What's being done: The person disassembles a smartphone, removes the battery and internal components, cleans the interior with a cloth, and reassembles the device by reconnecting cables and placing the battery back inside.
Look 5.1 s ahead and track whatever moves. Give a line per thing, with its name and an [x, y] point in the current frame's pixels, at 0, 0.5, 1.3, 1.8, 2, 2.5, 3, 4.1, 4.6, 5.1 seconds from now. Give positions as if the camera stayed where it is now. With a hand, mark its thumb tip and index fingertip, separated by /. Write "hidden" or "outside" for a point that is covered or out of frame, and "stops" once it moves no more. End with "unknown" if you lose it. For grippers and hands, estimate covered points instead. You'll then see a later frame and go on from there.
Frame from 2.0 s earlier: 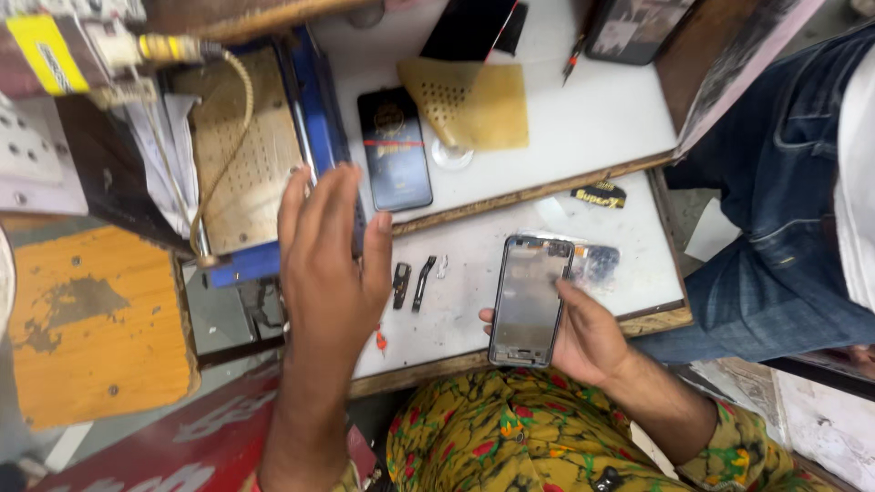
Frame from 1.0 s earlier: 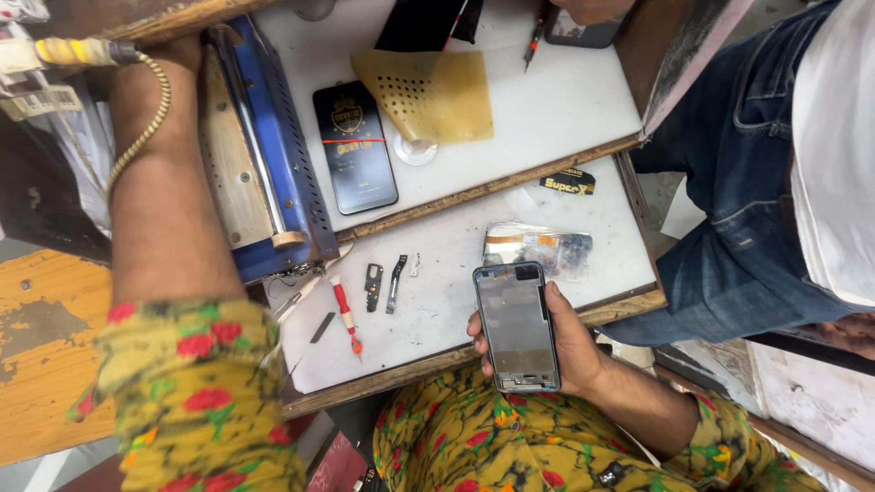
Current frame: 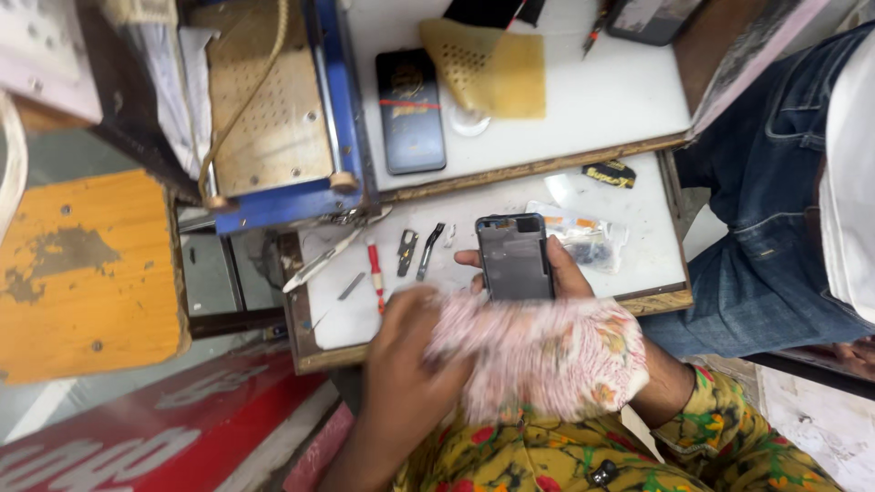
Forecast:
blue smartphone chassis with battery: [517, 267] [526, 216] [558, 188] [559, 214] [560, 212] [578, 224] [551, 243] [570, 272] [566, 279] [571, 280]
pink and white patterned cloth: [540, 355] [567, 302] [557, 277] [440, 334] [556, 297] [484, 273] [538, 264] hidden hidden hidden
left hand: [453, 325]/[435, 287] [535, 272]/[540, 249] [509, 272]/[514, 249] [419, 338]/[412, 312] [557, 312]/[552, 285] [487, 282]/[478, 260] [532, 278]/[546, 234] outside unknown
right hand: [557, 236]/[479, 252] [568, 203]/[502, 209] [607, 193]/[525, 175] [627, 182]/[536, 164] [616, 199]/[536, 169] [644, 188]/[556, 179] [591, 230]/[530, 217] [624, 239]/[544, 219] [618, 249]/[540, 233] [621, 235]/[562, 205]

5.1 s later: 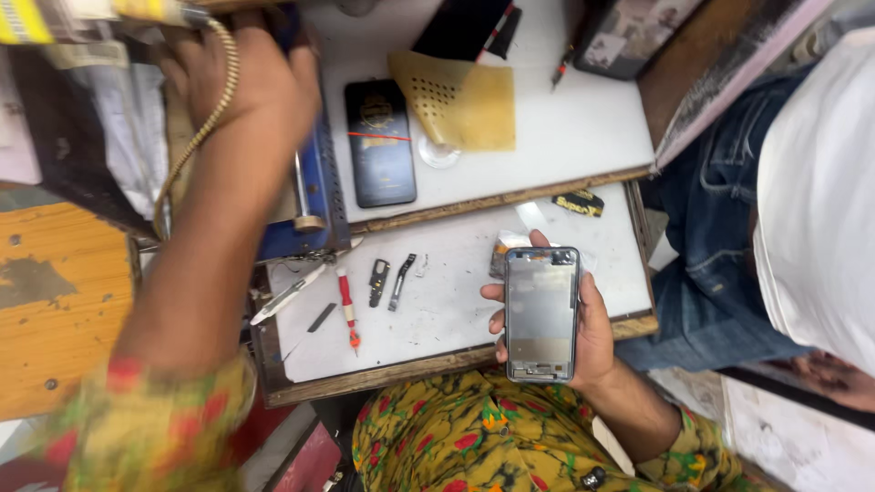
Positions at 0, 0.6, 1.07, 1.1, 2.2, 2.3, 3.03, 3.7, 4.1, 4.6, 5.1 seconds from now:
blue smartphone chassis with battery: [541, 314] [476, 313] [482, 309] [484, 306] [435, 293] [431, 295] [482, 303] [480, 288] [457, 280] [465, 278] [484, 277]
small silver metal bracket: [422, 264] [422, 264] [422, 264] [422, 264] [422, 264] [422, 264] [422, 264] [422, 264] [422, 264] [422, 264] [438, 314]
left hand: [300, 36]/outside [462, 356]/[467, 325] [448, 351]/[462, 325] [448, 350]/[462, 326] [413, 338]/[415, 315] [410, 339]/[413, 318] [446, 350]/[458, 325] [439, 340]/[429, 321] [444, 345]/[437, 330] [426, 296]/[416, 283] [433, 333]/[427, 320]
right hand: [589, 271]/[532, 237] [510, 321]/[503, 261] [518, 307]/[506, 269] [520, 306]/[505, 273] [561, 283]/[573, 242] [548, 295]/[552, 246] [510, 306]/[489, 300] [499, 306]/[484, 299] [478, 295]/[488, 247] [488, 297]/[495, 250] [508, 298]/[499, 264]

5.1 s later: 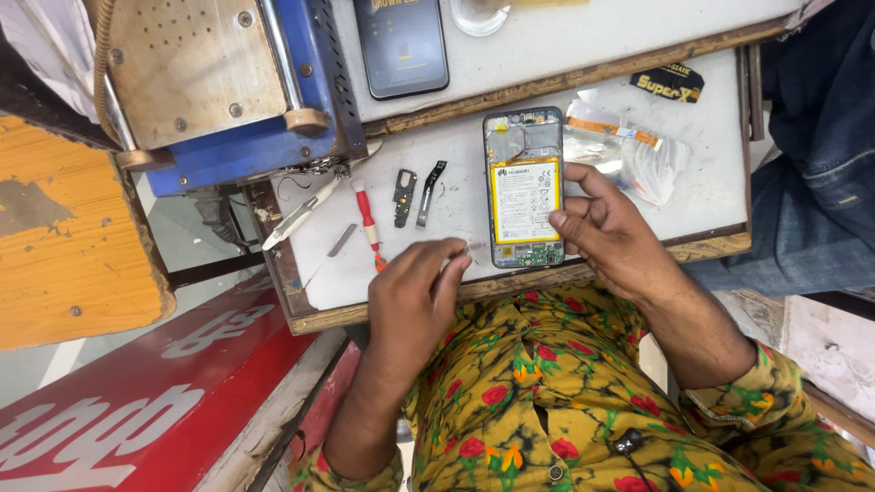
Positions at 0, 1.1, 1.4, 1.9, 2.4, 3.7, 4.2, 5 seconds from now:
blue smartphone chassis with battery: [525, 189] [504, 210] [505, 207] [500, 189] [500, 189] [610, 171] [626, 178] [521, 281]
phone display panel with shiny back and flex cable: [626, 150] [626, 150] [627, 142] [606, 158] [498, 312] [456, 277] [507, 333] [465, 218]
left hand: [463, 260]/[455, 244] [487, 271]/[466, 224] [499, 252]/[484, 206] [462, 257]/[447, 229] [480, 280]/[510, 273] [486, 321]/[425, 275] [521, 358]/[458, 313] [488, 273]/[434, 221]
right hand: [554, 215]/[544, 171] [531, 227]/[518, 196] [624, 181]/[636, 140] [604, 202]/[626, 143] [534, 303]/[525, 325] [710, 119]/[649, 60] [732, 132]/[690, 61] [533, 174]/[520, 144]

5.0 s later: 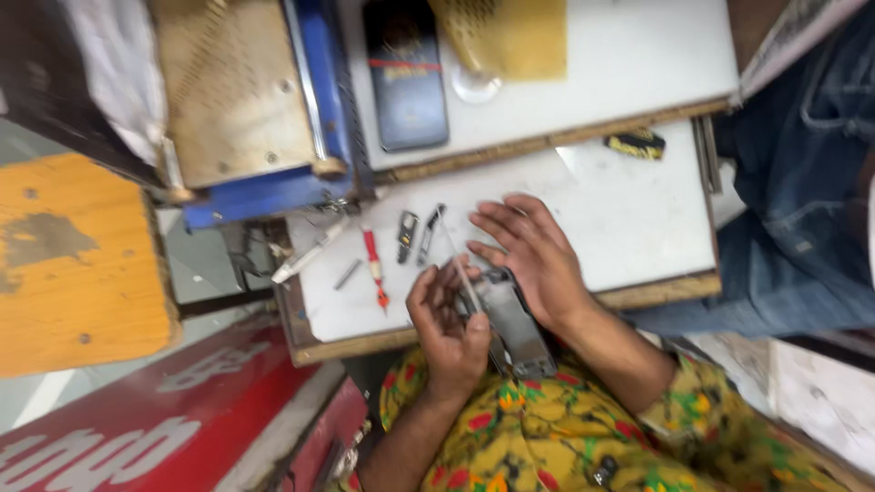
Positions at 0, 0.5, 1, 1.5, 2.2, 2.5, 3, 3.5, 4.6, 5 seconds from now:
blue smartphone chassis with battery: [513, 325] [534, 333] [614, 410] [621, 350] [633, 265] [630, 266] [605, 274] [594, 279] [614, 257] [622, 259]
phone display panel with shiny back and flex cable: [461, 267] [329, 341] [303, 364] [263, 367] [435, 392] [458, 399] [477, 357] [539, 317] [573, 284] [579, 290]
left hand: [482, 317]/[435, 271] [350, 392]/[308, 319] [310, 305]/[349, 277] [264, 343]/[324, 333] [476, 405]/[390, 374] [495, 417]/[409, 379] [504, 398]/[426, 346] [548, 359]/[495, 306] [565, 336]/[537, 280] [567, 344]/[559, 282]
right hand: [519, 230]/[508, 206] [549, 315]/[552, 242] [639, 428]/[603, 398] unknown

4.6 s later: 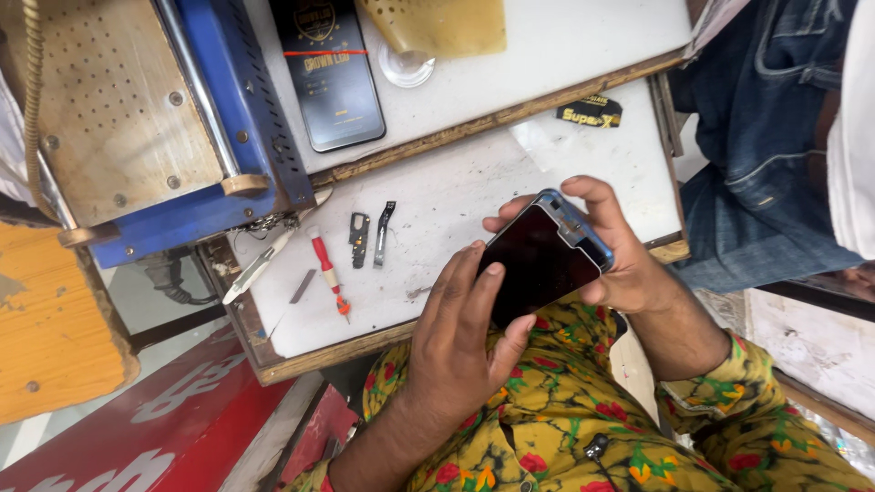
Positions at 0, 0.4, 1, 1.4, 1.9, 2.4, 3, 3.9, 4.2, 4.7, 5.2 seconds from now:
blue smartphone chassis with battery: [577, 228] [587, 228] [529, 242] [518, 253] [510, 240] [500, 210] [541, 212] [516, 238] [515, 244] [513, 234] [531, 207]
phone display panel with shiny back and flex cable: [536, 262] [544, 267] [537, 247] [524, 259] [517, 247] hidden hidden hidden hidden hidden hidden
left hand: [531, 320]/[492, 266] [534, 326]/[519, 263] [481, 315]/[482, 279] [465, 303]/[463, 283] [472, 292]/[459, 269] [463, 267]/[470, 249] [490, 285]/[479, 251] [480, 307]/[485, 291] [476, 304]/[476, 281] [462, 301]/[456, 267] [407, 302]/[403, 284]
right hand: [594, 292]/[567, 183] [604, 279]/[559, 184] [585, 216]/[571, 153] [567, 239]/[571, 173] [550, 221]/[556, 172] [555, 190]/[546, 143] [542, 221]/[504, 172] [527, 256]/[511, 219] [523, 260]/[510, 218] [527, 256]/[515, 204] [541, 232]/[535, 189]

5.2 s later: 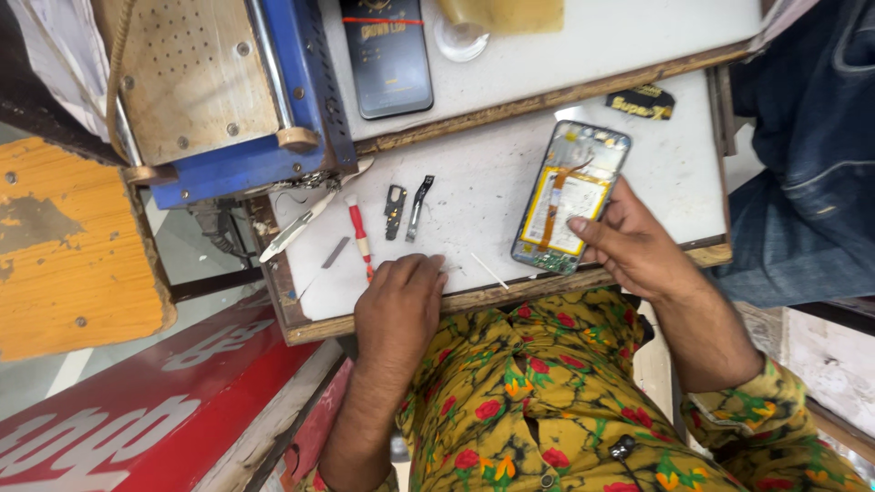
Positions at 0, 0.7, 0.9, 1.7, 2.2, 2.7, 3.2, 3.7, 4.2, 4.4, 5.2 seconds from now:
blue smartphone chassis with battery: [570, 197] [560, 196] [561, 195] [552, 203] [551, 201] [575, 188] [576, 185] [559, 192] stops
small black speaker module: [394, 212] [394, 212] [394, 212] [430, 259] [454, 290] [417, 276] [405, 247] [431, 263] stops
left hand: [437, 279]/[434, 261] [397, 242]/[391, 226] [355, 254]/[348, 238] [394, 220]/[390, 180] [446, 291]/[430, 265] [417, 269]/[408, 249] [467, 255]/[460, 238] [535, 263]/[550, 239] [531, 258]/[536, 239] [532, 257]/[539, 228] [541, 241]/[535, 227]
right hand: [579, 222]/[575, 179] [570, 217]/[563, 167] [570, 220]/[564, 170] [562, 222]/[557, 174] [557, 229]/[560, 179] [572, 220]/[583, 164] [578, 213]/[584, 162] [567, 211]/[566, 167] [561, 214]/[556, 170] stops

